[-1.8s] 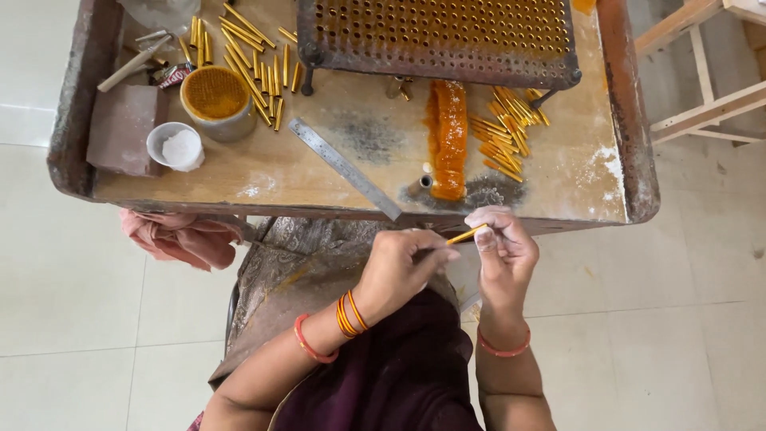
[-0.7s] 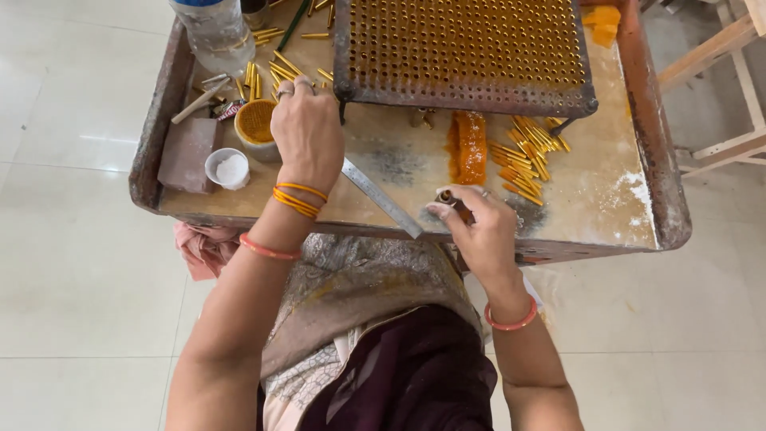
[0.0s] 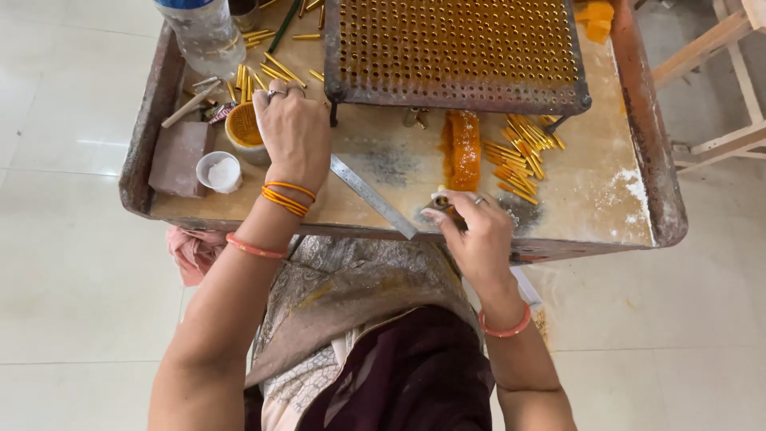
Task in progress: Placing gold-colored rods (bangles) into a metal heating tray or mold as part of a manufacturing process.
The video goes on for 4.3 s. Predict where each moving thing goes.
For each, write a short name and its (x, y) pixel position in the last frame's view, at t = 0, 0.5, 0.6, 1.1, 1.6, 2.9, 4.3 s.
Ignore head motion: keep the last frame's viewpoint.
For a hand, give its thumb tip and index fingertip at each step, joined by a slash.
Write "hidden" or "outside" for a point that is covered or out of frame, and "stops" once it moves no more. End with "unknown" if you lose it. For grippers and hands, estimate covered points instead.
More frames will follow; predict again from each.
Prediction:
gold rod: hidden hidden hidden hidden (409, 284) (416, 274) (414, 251)
gold rod: hidden (393, 191) (392, 190) (372, 165) stops
left hand: (311, 109)/(305, 113) (392, 192)/(388, 186) (396, 194)/(392, 185) (417, 281)/(441, 294) (454, 287)/(459, 268) (416, 281)/(419, 273) (384, 257)/(370, 227)
right hand: (432, 208)/(444, 191) (427, 209)/(441, 192) (424, 215)/(441, 198) (427, 222)/(438, 196) (435, 277)/(438, 271) (425, 291)/(432, 278) (422, 263)/(424, 248)

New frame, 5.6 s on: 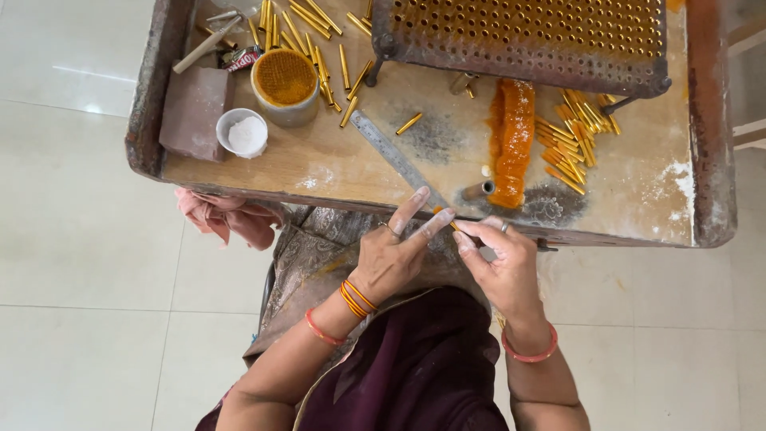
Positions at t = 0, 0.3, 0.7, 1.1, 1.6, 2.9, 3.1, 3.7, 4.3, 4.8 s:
small metal cylinder: (460, 84) (460, 84) (460, 84) hidden hidden (686, 152) (684, 138) (654, 121) stops
bunch of gold rods: (572, 136) (572, 136) (572, 136) (572, 136) (572, 136) (572, 136) (572, 136) (572, 136) (568, 103) (553, 135)
left hand: (420, 237)/(449, 213) (417, 233)/(441, 204) (423, 131)/(432, 108) (432, 125)/(441, 98) (438, 125)/(439, 106) (426, 127)/(422, 111) (427, 127)/(422, 112) (426, 133)/(427, 116) (383, 143)/(379, 133) unknown
right hand: (459, 241)/(458, 221) (464, 235)/(466, 218) (592, 147)/(609, 133) (495, 93)/(480, 66) (461, 84)/(468, 77) (711, 148)/(712, 140) (713, 134)/(711, 125) (558, 173)/(616, 107) (537, 120)/(581, 87) (542, 154)/(556, 121)

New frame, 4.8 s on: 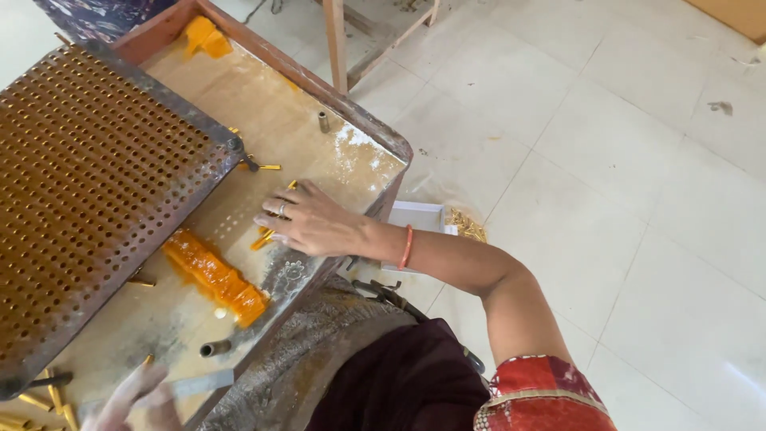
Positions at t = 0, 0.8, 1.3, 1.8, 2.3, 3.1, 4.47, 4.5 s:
bunch of gold rods: (274, 219) (295, 224) (287, 230) (281, 227) (288, 220) (298, 208) (134, 158) (135, 159)
right hand: (282, 241)/(260, 216) (332, 177)/(310, 162) (341, 187)/(312, 168) (279, 189)/(265, 161) (311, 171)/(282, 159) (341, 173)/(311, 166) (264, 128)/(237, 118) (263, 129)/(236, 120)

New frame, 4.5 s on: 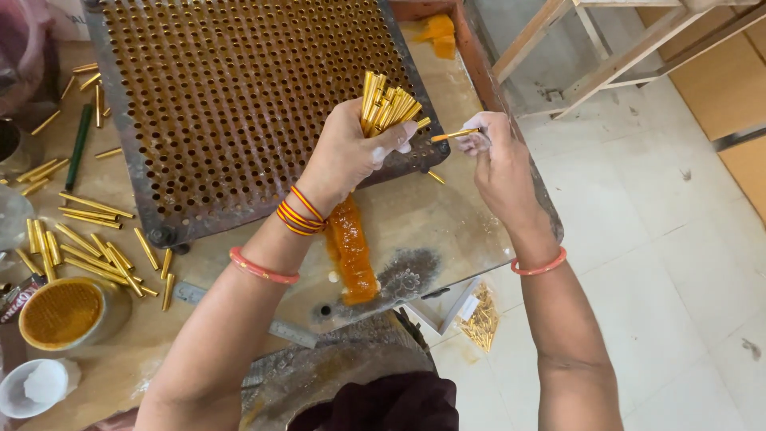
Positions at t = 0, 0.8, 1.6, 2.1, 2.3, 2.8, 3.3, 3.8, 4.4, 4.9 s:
bunch of gold rods: (387, 105) (391, 109) (393, 112) (397, 116) (396, 114) (375, 92) (384, 97) (381, 93) (393, 103) (370, 85)
left hand: (412, 129)/(405, 133) (418, 132)/(410, 132) (415, 134)/(410, 133) (421, 141)/(416, 137) (419, 138)/(413, 135) (399, 114)/(394, 115) (409, 119)/(401, 115) (409, 114)/(402, 116) (420, 126)/(408, 125) (397, 102)/(390, 102)
right hand: (482, 141)/(474, 122) (471, 133)/(464, 120) (443, 141)/(452, 124) (461, 147)/(446, 123) (459, 143)/(454, 128) (457, 135)/(456, 124) (427, 134)/(444, 124) (475, 144)/(469, 127) (430, 147)/(450, 132) (461, 140)/(451, 120)

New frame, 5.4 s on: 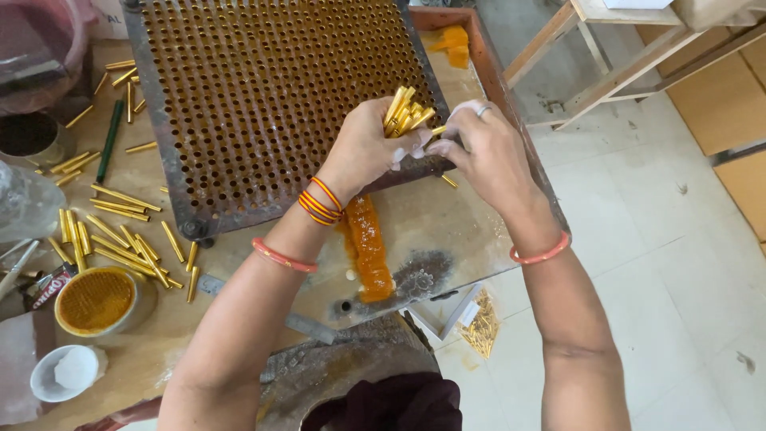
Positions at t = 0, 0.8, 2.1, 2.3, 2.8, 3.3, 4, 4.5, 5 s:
bunch of gold rods: (406, 114) (397, 106) (409, 120) (385, 96) (400, 108) (377, 95) (383, 101) (384, 99) (370, 86)
gold rod: hidden hidden hidden hidden hidden hidden (439, 149) (424, 162) hidden
left hand: (428, 133)/(419, 132) (423, 122)/(413, 124) (432, 137)/(417, 138) (412, 113)/(398, 121) (425, 125)/(415, 128) (399, 107)/(391, 115) (409, 116)/(394, 124) (409, 113)/(394, 119) (395, 102)/(381, 112)
right hand: (443, 145)/(450, 131) (442, 152)/(460, 145) (449, 149)/(443, 135) (470, 150)/(463, 135) (433, 160)/(449, 145) (463, 149)/(455, 132) (462, 147)/(456, 136) (439, 154)/(444, 143) (455, 144)/(448, 129)

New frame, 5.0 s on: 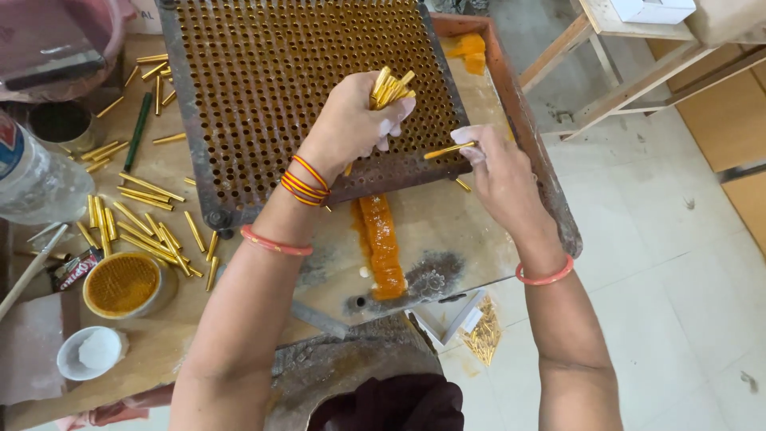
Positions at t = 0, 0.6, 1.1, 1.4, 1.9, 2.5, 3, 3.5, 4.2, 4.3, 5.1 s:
bunch of gold rods: (390, 89) (415, 113) (397, 92) (405, 103) (394, 99) (376, 156) (364, 151) (382, 161) (364, 151) stops
gold rod: hidden (441, 135) (443, 158) hidden hidden hidden hidden hidden hidden hidden hidden
gold rod: hidden hidden hidden hidden hidden (412, 157) (437, 160) hidden hidden hidden hidden
left hand: (414, 105)/(399, 115) (432, 128)/(422, 128) (416, 103)/(404, 111) (425, 120)/(414, 123) (419, 113)/(405, 124) (402, 160)/(386, 168) (388, 153)/(380, 160) (404, 164)/(392, 172) (394, 153)/(384, 162) (397, 156)/(384, 165) (386, 149)/(372, 158)
right hand: (471, 149)/(465, 134) (440, 153)/(440, 129) (465, 161)/(458, 144) (432, 161)/(446, 143) (467, 153)/(459, 135) (424, 168)/(422, 139) (453, 164)/(451, 144) (427, 181)/(421, 156) (423, 152)/(438, 146) (420, 163)/(426, 146) (430, 163)/(442, 149)

